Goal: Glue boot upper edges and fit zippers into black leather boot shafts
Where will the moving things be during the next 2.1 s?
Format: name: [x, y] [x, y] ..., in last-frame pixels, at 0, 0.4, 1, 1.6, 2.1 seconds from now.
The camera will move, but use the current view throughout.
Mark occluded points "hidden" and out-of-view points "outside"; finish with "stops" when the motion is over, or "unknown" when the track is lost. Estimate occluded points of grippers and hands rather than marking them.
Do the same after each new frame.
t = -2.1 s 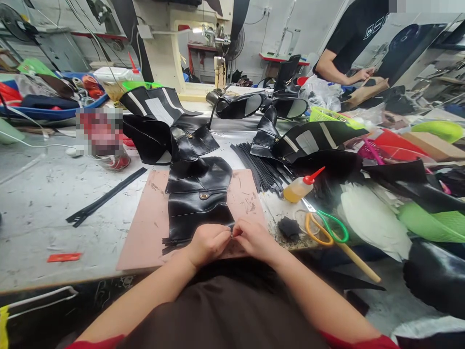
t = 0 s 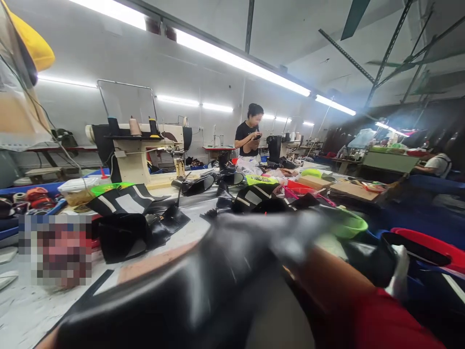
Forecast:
black leather boot shaft with gold buckle: [211, 286] [198, 303] [192, 297] [212, 326] [211, 316]

